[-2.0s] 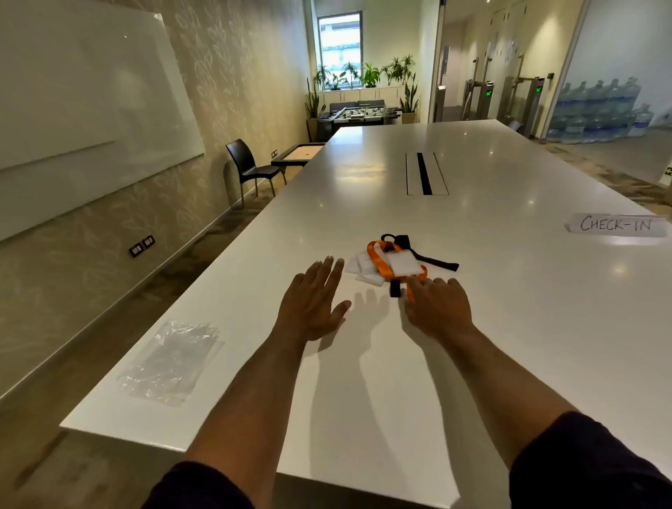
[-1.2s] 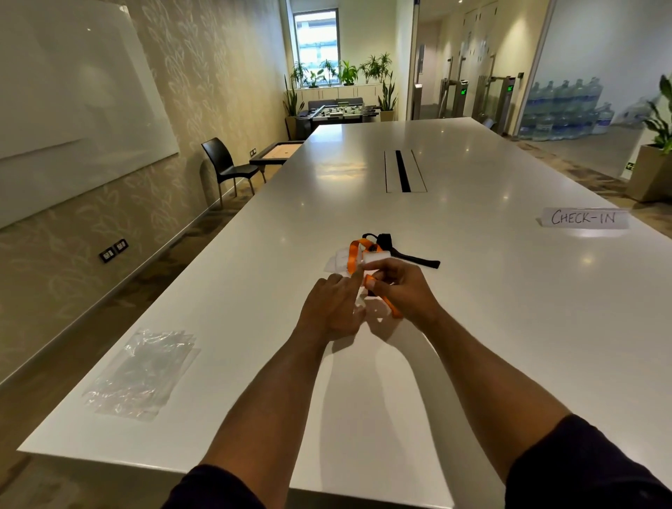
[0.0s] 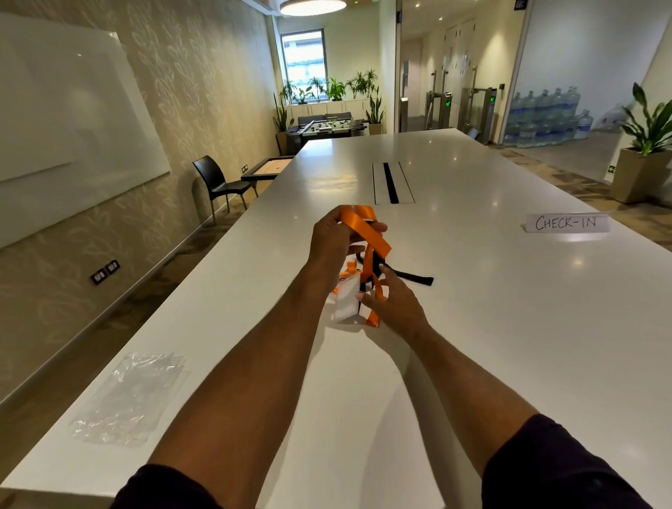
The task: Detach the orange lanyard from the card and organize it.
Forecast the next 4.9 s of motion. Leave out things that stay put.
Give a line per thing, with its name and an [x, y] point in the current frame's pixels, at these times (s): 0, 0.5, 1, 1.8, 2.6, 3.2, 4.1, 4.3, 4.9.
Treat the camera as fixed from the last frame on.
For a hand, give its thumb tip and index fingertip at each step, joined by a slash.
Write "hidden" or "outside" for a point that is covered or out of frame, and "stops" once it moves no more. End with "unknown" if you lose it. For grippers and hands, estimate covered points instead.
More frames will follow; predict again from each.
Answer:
ID card with orange lanyard: [368, 250] [373, 227] [378, 227] [385, 255] [376, 255] [335, 271] [369, 248] [376, 245] [365, 228]
left hand: [348, 213]/[364, 213] [361, 191]/[386, 192] [348, 179]/[378, 178] [367, 323]/[367, 309] [382, 259]/[365, 250] [342, 248]/[339, 253] [362, 240]/[368, 236] [366, 236]/[369, 231] [357, 226]/[351, 224]
right hand: [355, 291]/[377, 268] [341, 299]/[364, 272] [375, 266]/[375, 261] [398, 206]/[396, 193] [383, 204]/[382, 189] [472, 174]/[460, 188] [374, 255]/[365, 239] [386, 241]/[379, 237] [378, 259]/[368, 264]

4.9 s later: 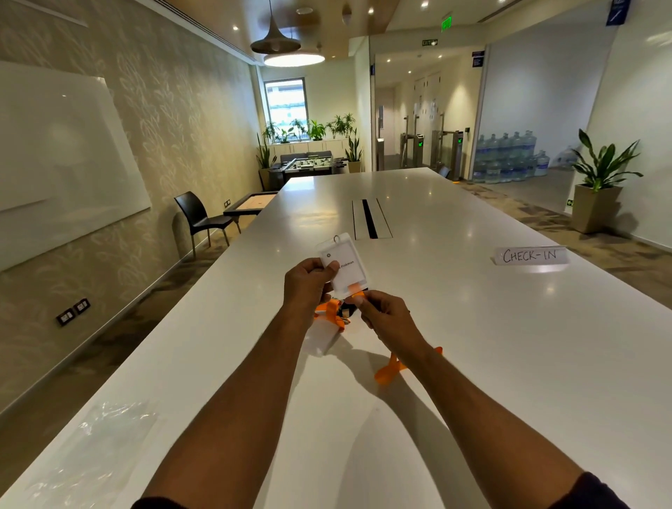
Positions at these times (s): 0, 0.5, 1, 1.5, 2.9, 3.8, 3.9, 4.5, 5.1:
ID card with orange lanyard: [344, 267] [347, 293] [352, 322] [359, 316] [350, 278] [350, 304] [353, 309] [360, 325] [345, 342]
left hand: [337, 265]/[331, 263] [342, 287]/[333, 279] [344, 310]/[352, 305] [351, 305]/[355, 299] [342, 275]/[333, 270] [349, 297]/[337, 293] [348, 301]/[338, 295] [354, 317]/[344, 307] [338, 324]/[348, 319]
right hand: [357, 296]/[348, 302] [366, 279]/[360, 288] [397, 247]/[389, 253] [373, 309]/[366, 282] [361, 311]/[355, 321] [352, 292]/[349, 291] [357, 294]/[351, 287] [362, 298]/[355, 288] [357, 327]/[353, 336]

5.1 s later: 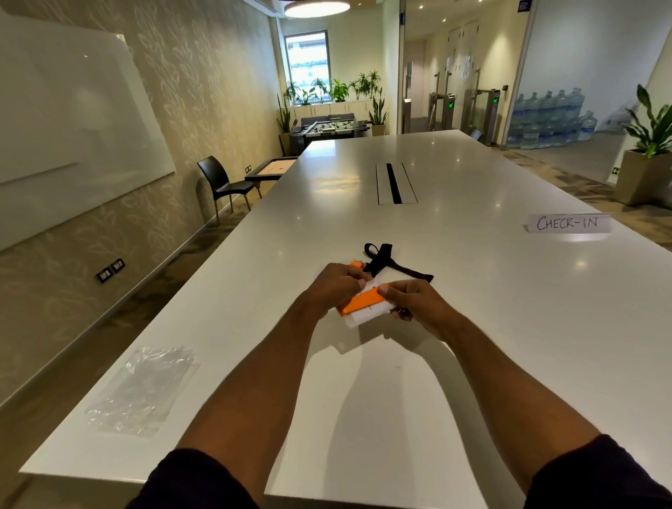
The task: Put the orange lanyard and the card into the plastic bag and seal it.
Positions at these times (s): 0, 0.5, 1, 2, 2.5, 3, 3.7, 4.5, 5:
ID card with orange lanyard: [368, 301] [357, 313] [353, 323] [350, 323] [349, 323] [351, 324] [351, 324] [374, 291] [373, 292]
clear plastic bag: [143, 389] [143, 389] [150, 389] [163, 389] [160, 383] [158, 382] [185, 370] [326, 317] [361, 308]
left hand: [361, 284]/[371, 279] [324, 287]/[323, 287] [200, 358]/[180, 344] [179, 367]/[169, 352] [160, 370]/[171, 351] [164, 369]/[156, 347] [178, 336]/[180, 337] [301, 318]/[296, 309] [362, 326]/[344, 324]
right hand: [380, 287]/[375, 297] [374, 302]/[375, 315] [366, 309]/[369, 318] [366, 309]/[368, 313] [366, 310]/[368, 312] [367, 311]/[368, 313] [368, 310]/[369, 312] [394, 295]/[392, 298] [394, 294]/[391, 296]

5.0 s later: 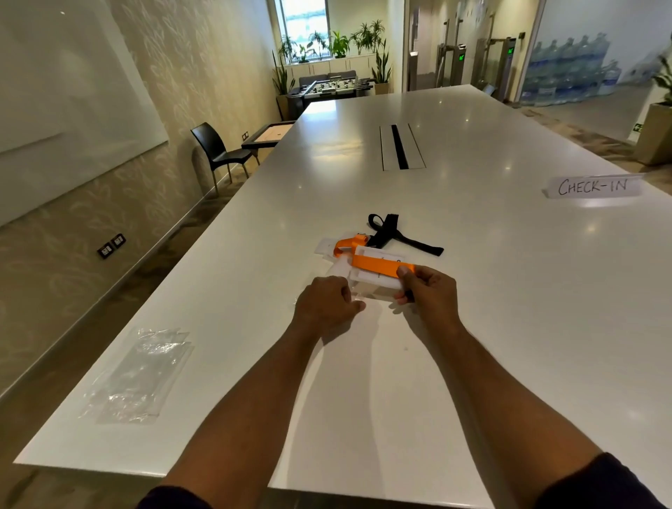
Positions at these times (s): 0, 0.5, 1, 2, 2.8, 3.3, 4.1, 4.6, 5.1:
ID card with orange lanyard: [379, 268] [379, 270] [367, 279] [374, 275] [368, 263] [341, 280] [380, 274] [379, 258] [381, 257]
clear plastic bag: [366, 288] [370, 289] [339, 279] [345, 274] [360, 265] [350, 283] [373, 277] [377, 263] [376, 265]
left hand: [367, 304]/[347, 302] [345, 306]/[350, 301] [328, 273]/[332, 278] [347, 264]/[347, 255] [383, 273]/[386, 248] [390, 280]/[391, 251] [380, 275]/[381, 254] [384, 267]/[387, 271] [393, 275]/[383, 273]
right hand: [402, 270]/[399, 271] [400, 270]/[399, 273] [390, 276]/[389, 276] [393, 274]/[388, 275] [391, 278]/[380, 271] [390, 278]/[380, 279] [385, 287]/[394, 260] [403, 271]/[421, 251] [396, 280]/[419, 251]

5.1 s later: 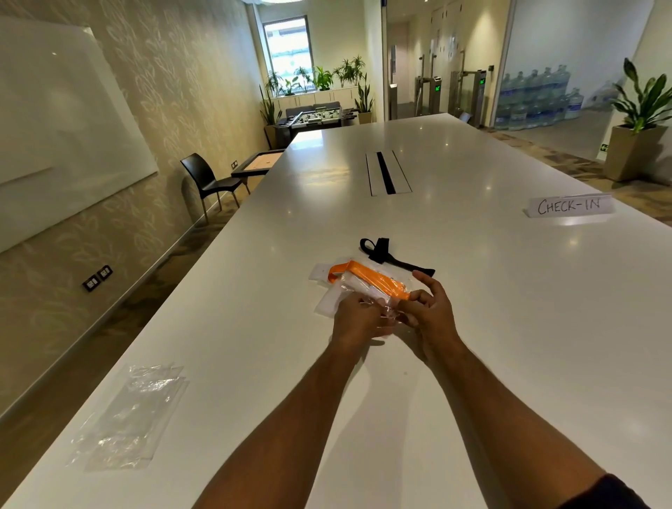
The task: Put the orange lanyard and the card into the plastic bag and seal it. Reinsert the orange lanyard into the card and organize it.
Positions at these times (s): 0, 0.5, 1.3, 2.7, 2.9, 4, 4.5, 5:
ID card with orange lanyard: [375, 282] [360, 266] [337, 236] [340, 231] stops
ID card with orange lanyard: [331, 297] [331, 297] [331, 297] [331, 297] [331, 297] [339, 291] [345, 275] [338, 266]
clear plastic bag: [371, 290] [357, 272] [334, 234] [339, 231] stops
left hand: [388, 300]/[378, 297] [358, 290]/[360, 286] [341, 244]/[332, 244] [324, 250]/[327, 244] [329, 258]/[326, 257] [327, 291]/[329, 279] [347, 275]/[338, 270] [351, 246]/[345, 251]
right hand: [391, 304]/[411, 275] [373, 290]/[384, 284] [348, 244]/[354, 238] [344, 239]/[348, 243] [341, 255]/[345, 256] [403, 280]/[392, 257] [355, 278]/[357, 248] [376, 255]/[368, 250]

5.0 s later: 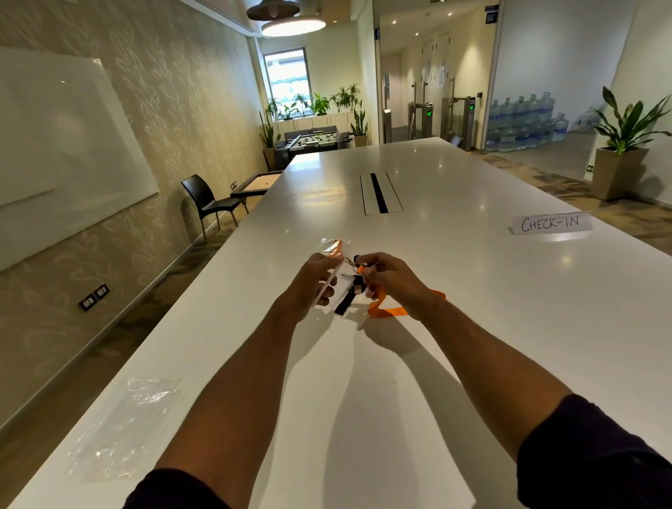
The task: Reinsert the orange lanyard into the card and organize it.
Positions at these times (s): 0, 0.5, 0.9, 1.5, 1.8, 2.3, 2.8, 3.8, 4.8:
ID card with orange lanyard: [330, 280] [312, 267] [334, 271] [372, 274] [381, 272] [355, 242] [343, 251] [358, 297] [371, 279]
left hand: [342, 261]/[337, 267] [299, 251]/[302, 254] [320, 268]/[325, 259] [360, 269]/[358, 270] [371, 276]/[370, 265] [349, 252]/[341, 245] [334, 256]/[324, 250] [351, 293]/[354, 280] [366, 280]/[364, 268]
right hand: [366, 270]/[359, 265] [423, 239]/[419, 261] [404, 276]/[412, 275] [375, 269]/[370, 261] [384, 262]/[383, 256] [373, 268]/[370, 272] [364, 281]/[358, 288] [414, 232]/[410, 225] [379, 264]/[376, 253]

